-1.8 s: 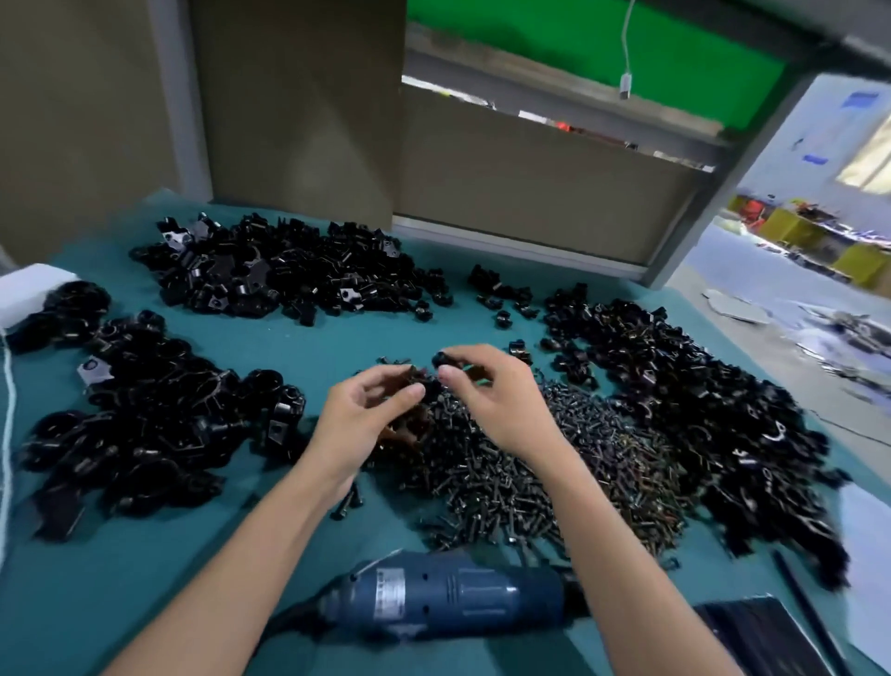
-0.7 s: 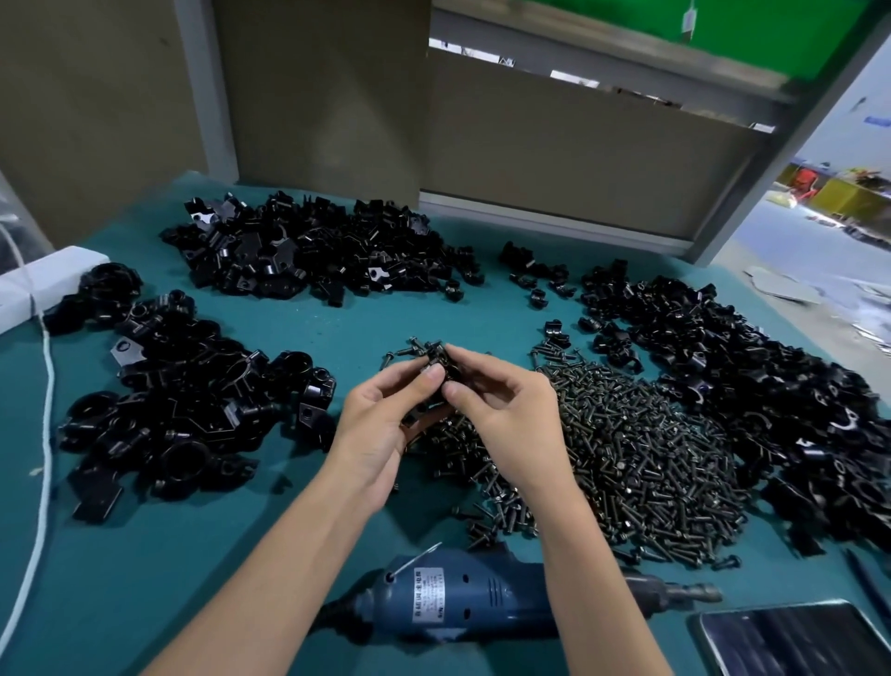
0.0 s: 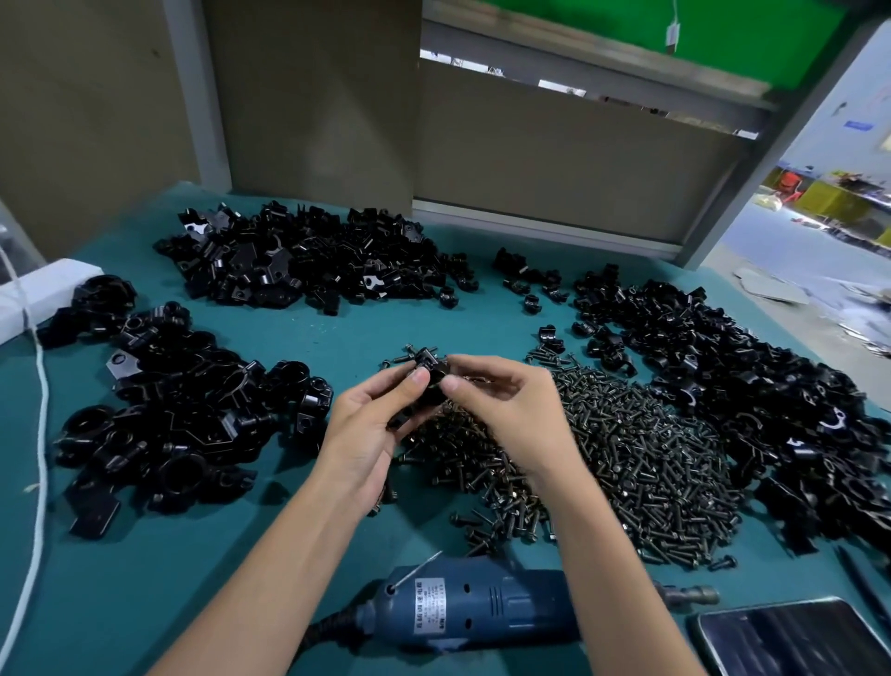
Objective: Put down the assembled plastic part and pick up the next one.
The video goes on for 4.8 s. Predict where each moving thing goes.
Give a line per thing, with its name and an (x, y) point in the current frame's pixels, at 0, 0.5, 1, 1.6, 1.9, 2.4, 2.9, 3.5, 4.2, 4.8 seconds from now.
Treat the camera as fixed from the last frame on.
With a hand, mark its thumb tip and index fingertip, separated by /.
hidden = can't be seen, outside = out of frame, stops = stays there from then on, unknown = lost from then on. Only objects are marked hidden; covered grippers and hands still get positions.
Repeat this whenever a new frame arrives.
black plastic ring clamp: (427, 383) (425, 390) (428, 390) (429, 388) (428, 388) (426, 386) (417, 371) (420, 373) (427, 383) (404, 375)
small metal screw: hidden hidden hidden hidden hidden hidden (448, 348) (450, 366) hidden hidden
left hand: (424, 376)/(435, 365) (422, 375)/(428, 367) (424, 378)/(434, 370) (426, 375)/(435, 369) (426, 375)/(436, 367) (420, 374)/(430, 369) (406, 365)/(417, 358) (406, 367)/(421, 357) (425, 374)/(423, 365) (395, 359)/(410, 355)
right hand: (443, 387)/(447, 353) (553, 370)/(536, 372) (563, 341)/(552, 343) (550, 352)/(546, 347) (567, 355)/(552, 355) (548, 349)/(551, 361) (448, 354)/(453, 337) (459, 370)/(458, 354) (433, 357)/(434, 344) (462, 655)/(466, 538)

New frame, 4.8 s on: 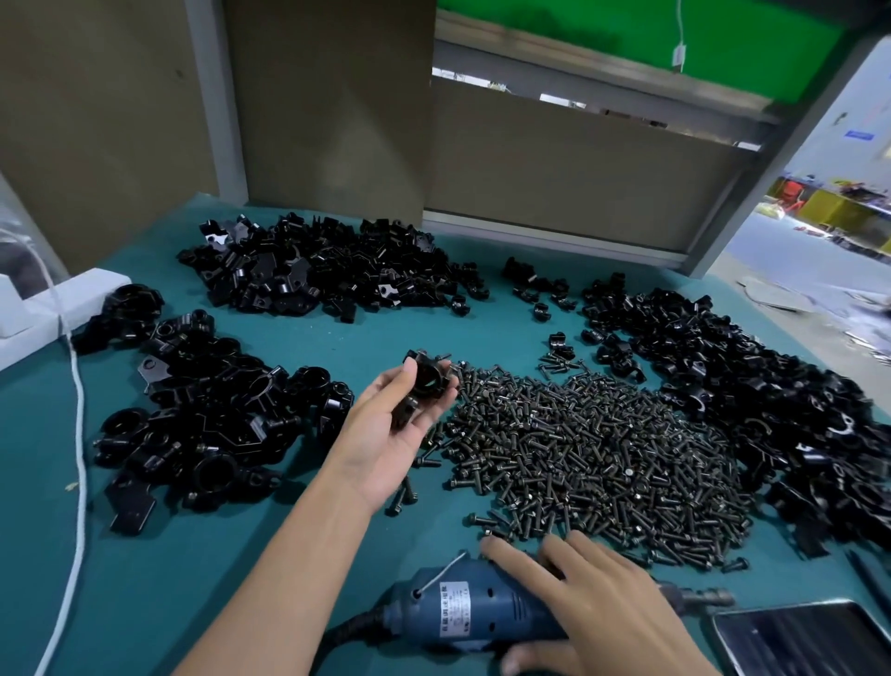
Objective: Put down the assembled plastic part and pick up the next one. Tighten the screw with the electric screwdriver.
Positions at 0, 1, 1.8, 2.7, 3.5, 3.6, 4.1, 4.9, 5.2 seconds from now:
blue electric screwdriver: (518, 606) (701, 367) (659, 380) (659, 381) (649, 394) (644, 397) (643, 394) (629, 390) (605, 392)
black plastic ring clamp: (423, 381) (429, 405) (443, 419) (442, 426) (444, 424) (442, 424) (444, 426) (429, 422) (407, 431)
left hand: (416, 366)/(428, 362) (466, 423)/(452, 365) (478, 445)/(475, 398) (469, 457)/(470, 413) (469, 445)/(470, 407) (469, 444)/(468, 407) (469, 446)/(471, 408) (456, 451)/(456, 409) (436, 458)/(433, 418)
right hand: (487, 650)/(486, 539) (721, 343)/(713, 346) (659, 345)/(648, 351) (661, 349)/(648, 348) (650, 351)/(643, 369) (648, 353)/(640, 371) (645, 351)/(637, 372) (631, 348)/(623, 366) (608, 349)/(601, 366)

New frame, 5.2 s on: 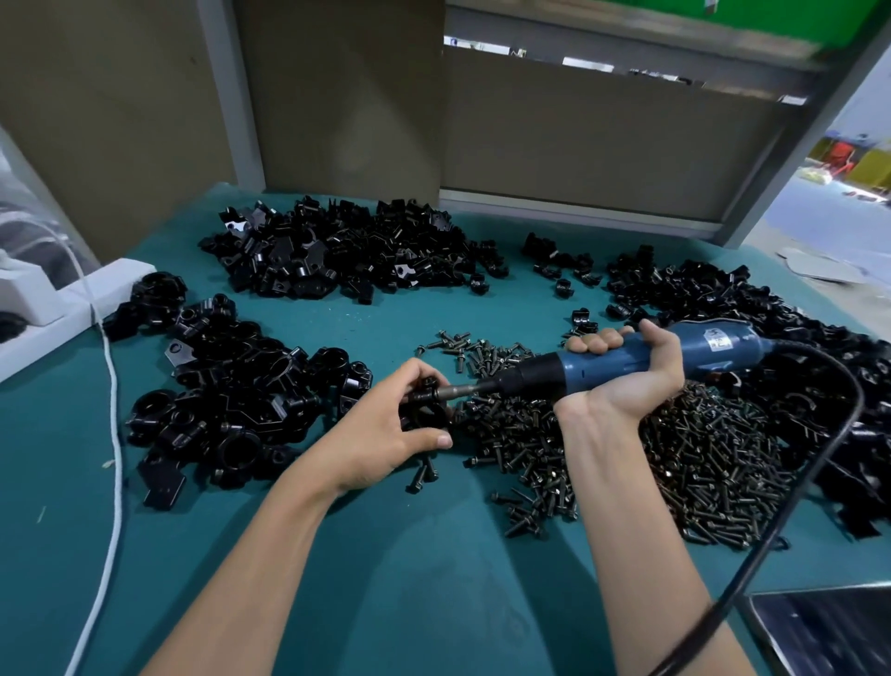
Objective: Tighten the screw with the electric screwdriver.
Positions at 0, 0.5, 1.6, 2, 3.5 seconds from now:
blue electric screwdriver: (629, 362) (636, 359) (673, 355) (671, 355) (667, 363)
right hand: (633, 319)/(625, 337) (642, 321)/(628, 334) (683, 328)/(662, 318) (681, 329)/(660, 318) (675, 336)/(655, 336)

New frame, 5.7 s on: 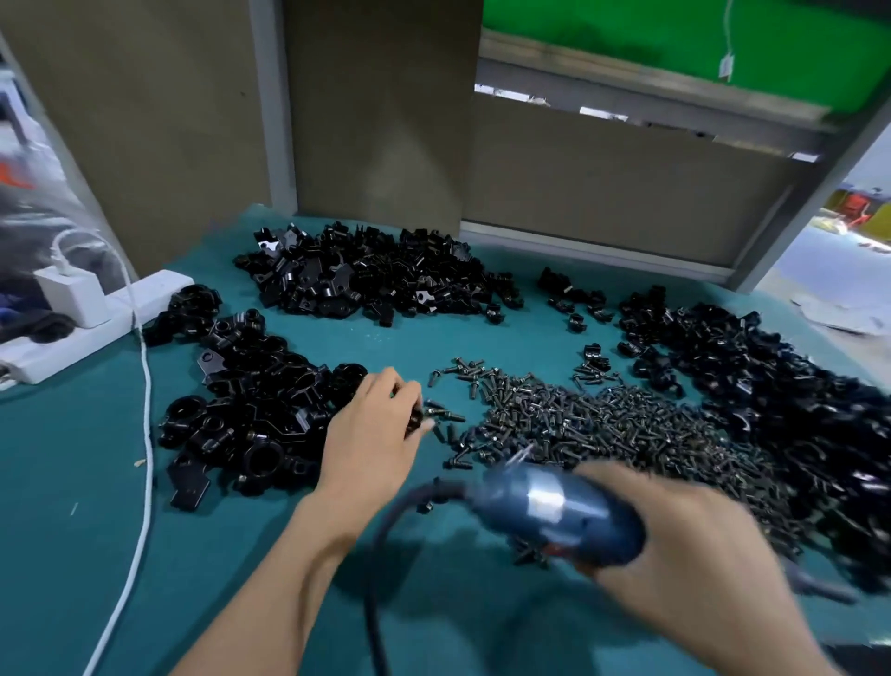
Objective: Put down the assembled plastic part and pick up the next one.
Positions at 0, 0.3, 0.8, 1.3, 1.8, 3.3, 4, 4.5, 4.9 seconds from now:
blue electric screwdriver: (585, 523) hidden hidden hidden hidden (567, 620) stops

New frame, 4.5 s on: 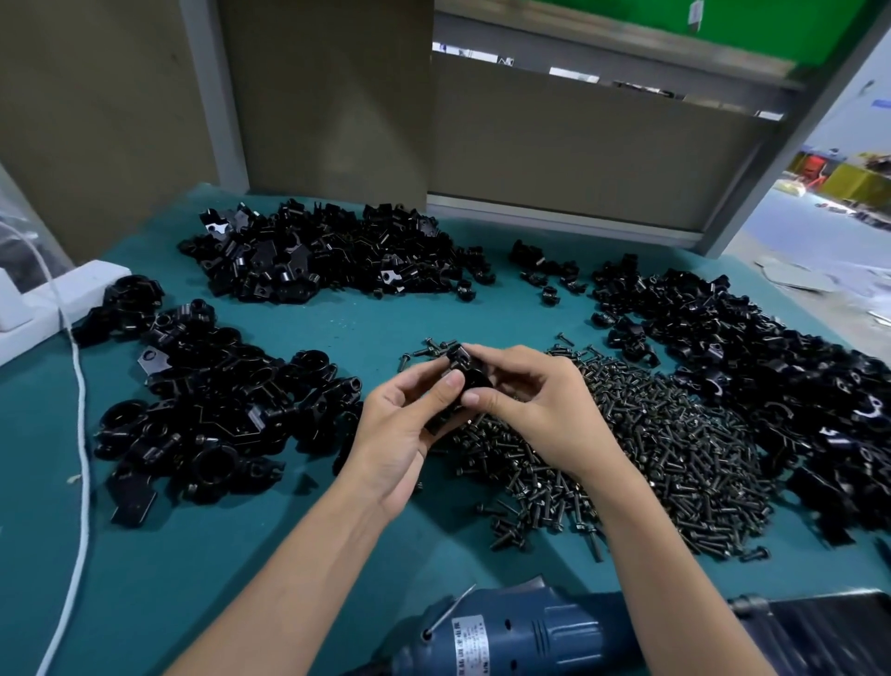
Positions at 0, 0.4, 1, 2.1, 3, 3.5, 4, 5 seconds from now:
black plastic ring clamp: (464, 376) (455, 379) (453, 382) (451, 378) (456, 381) (452, 377) stops
left hand: (457, 379)/(460, 362) (450, 376)/(450, 366) (448, 372)/(447, 367) (450, 375)/(447, 366) (449, 372)/(450, 369) (442, 368)/(443, 364) stops
right hand: (463, 393)/(462, 340) (565, 319)/(550, 311) (567, 355)/(569, 350) (469, 358)/(466, 352) (565, 347)/(593, 353) (495, 352)/(486, 346) (625, 347)/(595, 329) (488, 363)/(479, 364)

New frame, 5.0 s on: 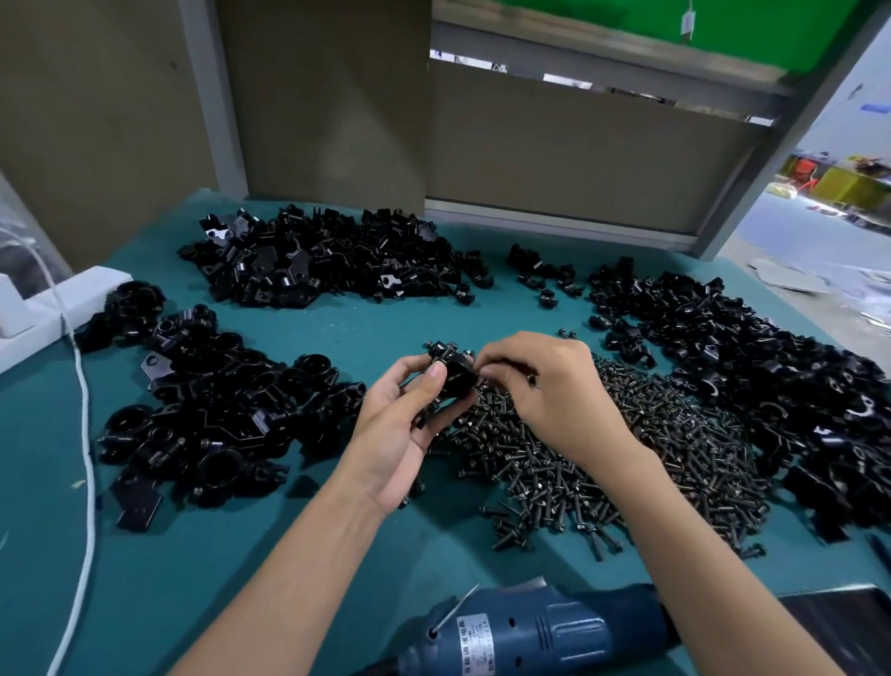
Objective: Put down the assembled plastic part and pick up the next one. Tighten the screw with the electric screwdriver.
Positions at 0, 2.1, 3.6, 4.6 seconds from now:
blue electric screwdriver: (551, 630) (699, 358) (633, 375) (632, 381)
black plastic ring clamp: (451, 374) (445, 404) (427, 413) (430, 418)
left hand: (442, 367)/(446, 363) (482, 433)/(473, 384) (451, 448)/(458, 402) (456, 451)/(460, 405)
right hand: (489, 366)/(480, 366) (740, 344)/(717, 354) (651, 334)/(629, 344) (648, 339)/(627, 351)

